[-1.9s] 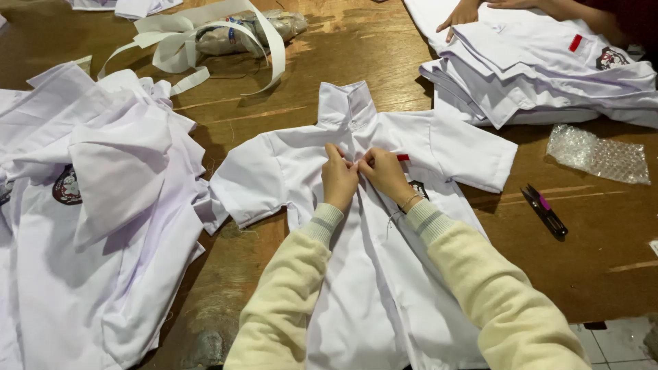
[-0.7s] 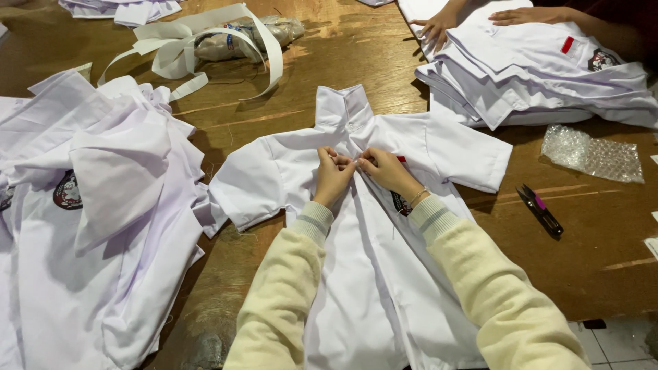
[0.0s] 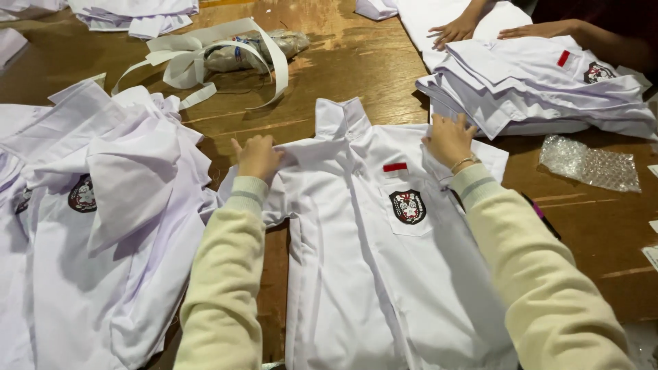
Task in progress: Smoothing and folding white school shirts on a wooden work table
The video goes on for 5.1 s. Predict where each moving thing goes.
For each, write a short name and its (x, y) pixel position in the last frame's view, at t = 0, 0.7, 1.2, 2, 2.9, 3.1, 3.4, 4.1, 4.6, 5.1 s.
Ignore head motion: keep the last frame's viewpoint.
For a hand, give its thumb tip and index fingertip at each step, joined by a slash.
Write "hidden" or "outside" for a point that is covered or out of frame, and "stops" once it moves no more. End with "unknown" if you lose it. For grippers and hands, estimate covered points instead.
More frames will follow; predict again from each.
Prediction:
white short-sleeved school shirt: (370, 242) (376, 242) (374, 236) (372, 235) (372, 235) (371, 233) (378, 231) stops
left hand: (283, 155)/(274, 147) (293, 149)/(293, 143) (310, 165)/(307, 162) (215, 142)/(215, 144) (301, 169)/(306, 158) (350, 204)/(351, 199) (357, 212)/(356, 208) (374, 197)/(369, 198) (373, 197)/(372, 197) (369, 195)/(369, 197)
right hand: (423, 141)/(432, 121) (425, 132)/(433, 103) (387, 175)/(390, 149) (388, 174)/(390, 150) (380, 172)/(383, 172) (359, 212)/(372, 201) (386, 198)/(386, 190) (375, 196)/(385, 197) (375, 193)/(376, 192) (375, 198)/(372, 192)

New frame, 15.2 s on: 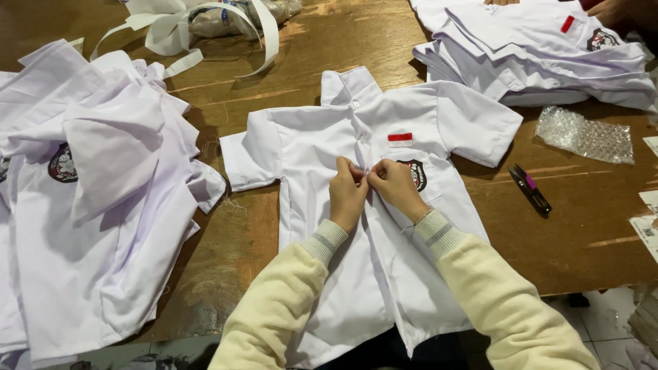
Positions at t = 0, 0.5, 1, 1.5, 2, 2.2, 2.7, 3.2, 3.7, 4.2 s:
left hand: (365, 176)/(353, 173) (366, 179)/(358, 172) (364, 175)/(355, 168) (363, 174)/(350, 167) (363, 173)/(345, 163) (362, 173)/(348, 162) (281, 122)/(267, 113) (306, 108)/(302, 93) (363, 121)/(362, 106) (352, 113)/(356, 101)
right hand: (369, 175)/(373, 175) (369, 174)/(373, 175) (370, 179)/(373, 176) (369, 175)/(373, 172) (370, 174)/(370, 170) (369, 175)/(368, 167) (417, 106)/(422, 79) (379, 129)/(384, 98) (345, 196)/(347, 158) (346, 205)/(350, 166)

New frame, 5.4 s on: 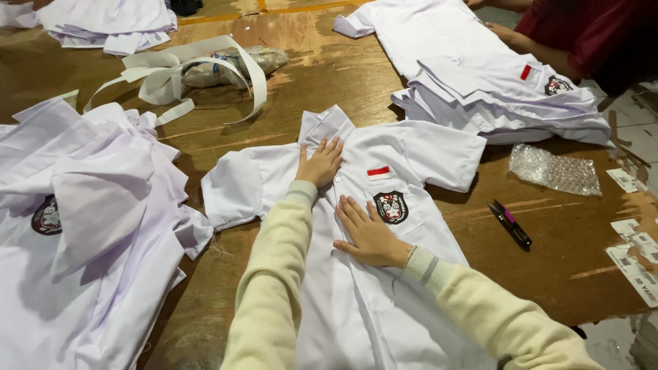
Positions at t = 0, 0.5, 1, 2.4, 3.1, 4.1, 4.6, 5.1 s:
left hand: (342, 155)/(343, 144) (331, 168)/(338, 154) (323, 133)/(327, 132) (337, 116)/(328, 118) (337, 153)/(331, 157) (346, 161)/(346, 160) (362, 184)/(347, 161) (337, 261)/(334, 255)
right hand: (333, 244)/(336, 208) (346, 273)/(341, 237) (347, 273)/(341, 237) (348, 276)/(342, 239) (348, 277)/(340, 240) (356, 201)/(360, 177) (359, 205)/(361, 180) (350, 260)/(357, 256)

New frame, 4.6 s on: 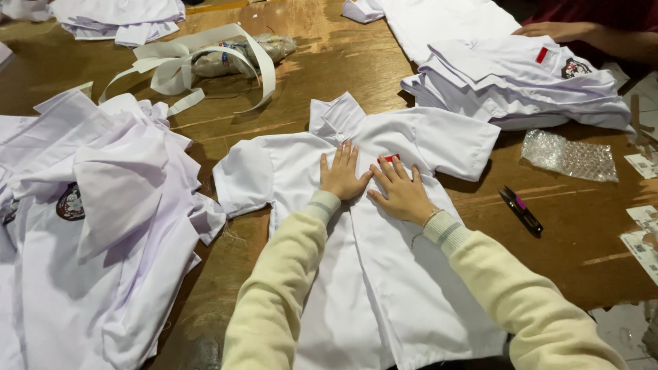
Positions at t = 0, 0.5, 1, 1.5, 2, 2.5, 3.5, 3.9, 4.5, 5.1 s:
left hand: (373, 171)/(357, 148) (348, 247)/(345, 241) (339, 244)/(337, 239) (348, 228)/(343, 215) (341, 225)/(340, 214) (346, 232)/(342, 226) (360, 235)/(357, 232) stops
right hand: (369, 192)/(371, 167) (360, 245)/(368, 242) (367, 248)/(369, 238) (359, 223)/(357, 206) (356, 223)/(354, 216) (359, 239)/(369, 234) (365, 234)/(365, 229) stops

